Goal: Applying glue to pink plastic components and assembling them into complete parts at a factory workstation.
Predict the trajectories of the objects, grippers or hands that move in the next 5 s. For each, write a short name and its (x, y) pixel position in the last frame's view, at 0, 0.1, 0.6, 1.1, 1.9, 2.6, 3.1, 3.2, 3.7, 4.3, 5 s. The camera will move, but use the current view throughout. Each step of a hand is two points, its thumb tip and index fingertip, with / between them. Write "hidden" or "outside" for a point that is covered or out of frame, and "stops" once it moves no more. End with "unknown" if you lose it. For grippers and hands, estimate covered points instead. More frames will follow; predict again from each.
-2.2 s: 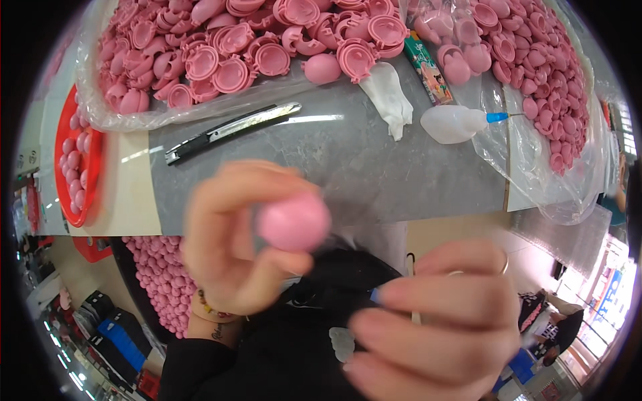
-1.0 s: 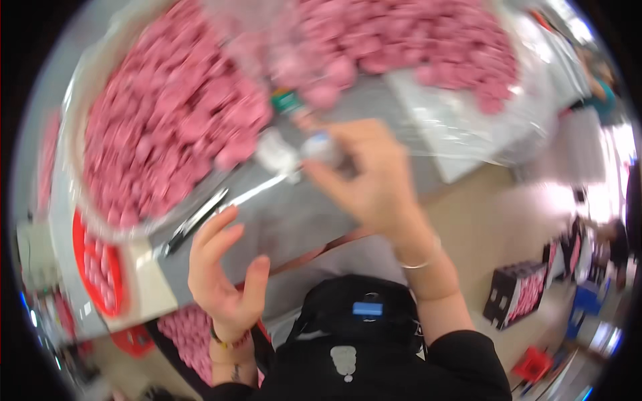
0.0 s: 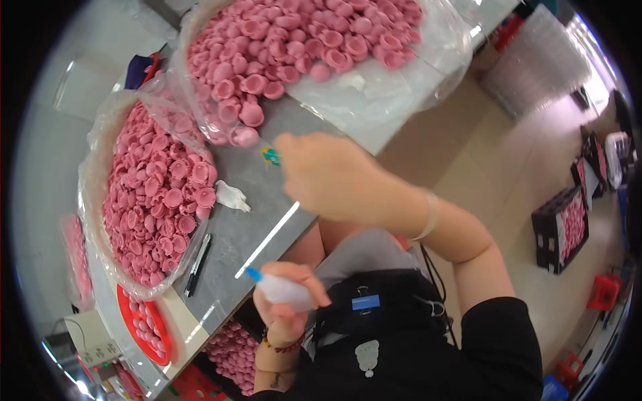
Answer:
glue bottle with blue needle tip: (283, 290) (344, 264) (382, 196) stops
green patterned lighter: (273, 157) (423, 128) (408, 181) (398, 182) stops
left hand: (269, 308)/(290, 268) (358, 272)/(368, 251) (387, 203)/(383, 199) (384, 204)/(379, 196) unknown
right hand: (303, 174)/(299, 158) (429, 151)/(419, 132) (410, 178)/(402, 194) (400, 174)/(399, 187) (404, 169)/(410, 189) (404, 169)/(411, 189) (404, 168)/(411, 189) (404, 168)/(411, 189) (405, 170)/(411, 189) (405, 170)/(412, 190) (406, 171)/(407, 185)

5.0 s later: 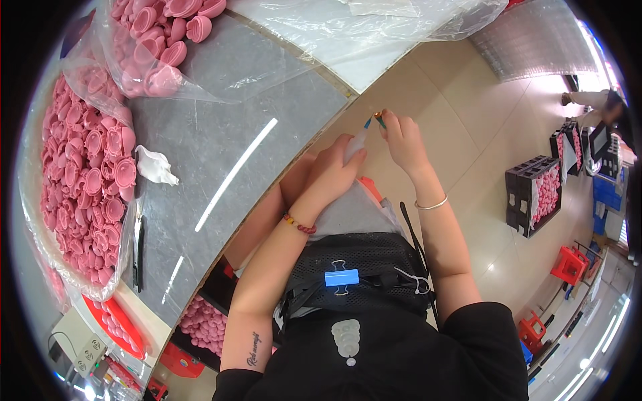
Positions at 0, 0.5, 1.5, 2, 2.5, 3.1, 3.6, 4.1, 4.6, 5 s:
glue bottle with blue needle tip: (356, 143) (357, 144) (353, 140) (356, 142) (357, 141) (354, 143) (361, 141) (361, 142) (372, 139) (370, 141)
green patterned lighter: (381, 122) (381, 123) (418, 115) (440, 116) (439, 116) (467, 111) (433, 144) (542, 145) (411, 145) (186, 97)
left hand: (363, 152)/(355, 140) (363, 152)/(355, 139) (361, 146)/(358, 151) (362, 147)/(360, 156) (364, 144)/(366, 152) (369, 144)/(371, 141) (371, 145)/(368, 135) (372, 144)/(367, 140) (377, 143)/(377, 134) (375, 125)/(377, 112)
right hand: (388, 113)/(388, 129) (388, 112)/(392, 133) (428, 100)/(414, 126) (451, 103)/(430, 119) (451, 102)/(429, 119) (465, 102)/(447, 114) (467, 152)/(469, 137) (522, 117)/(516, 102) (389, 153)/(378, 140) (195, 139)/(149, 126)

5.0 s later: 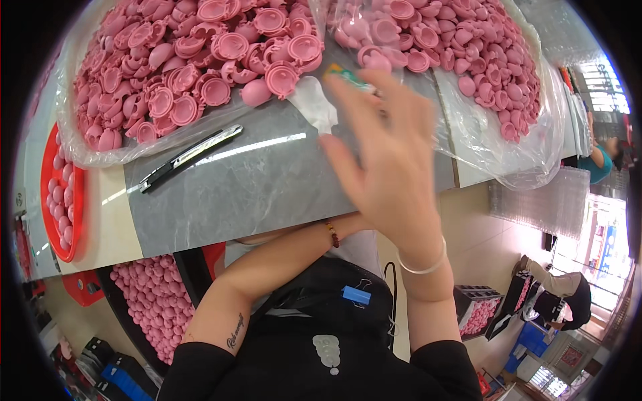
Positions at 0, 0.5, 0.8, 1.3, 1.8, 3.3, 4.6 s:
glue bottle with blue needle tip: (398, 206) (398, 207) (400, 205) (400, 205) (397, 204) (364, 41) (351, 49)
green patterned lighter: (355, 82) (341, 89) stops
crumpled white tissue: (314, 103) (475, 212) (431, 203) (453, 200) (430, 200) (331, 159) (331, 159)
left hand: (413, 199)/(415, 189) (399, 215)/(407, 200) (402, 216)/(404, 197) (403, 217)/(408, 197) (400, 215)/(404, 193) (378, 267)/(384, 263) (357, 244)/(381, 245)
right hand: (373, 128)/(364, 84) (475, 226)/(481, 220) (432, 209)/(436, 203) (446, 210)/(455, 206) (438, 212)/(440, 209) (359, 63)/(374, 49) (441, 223)/(448, 191)

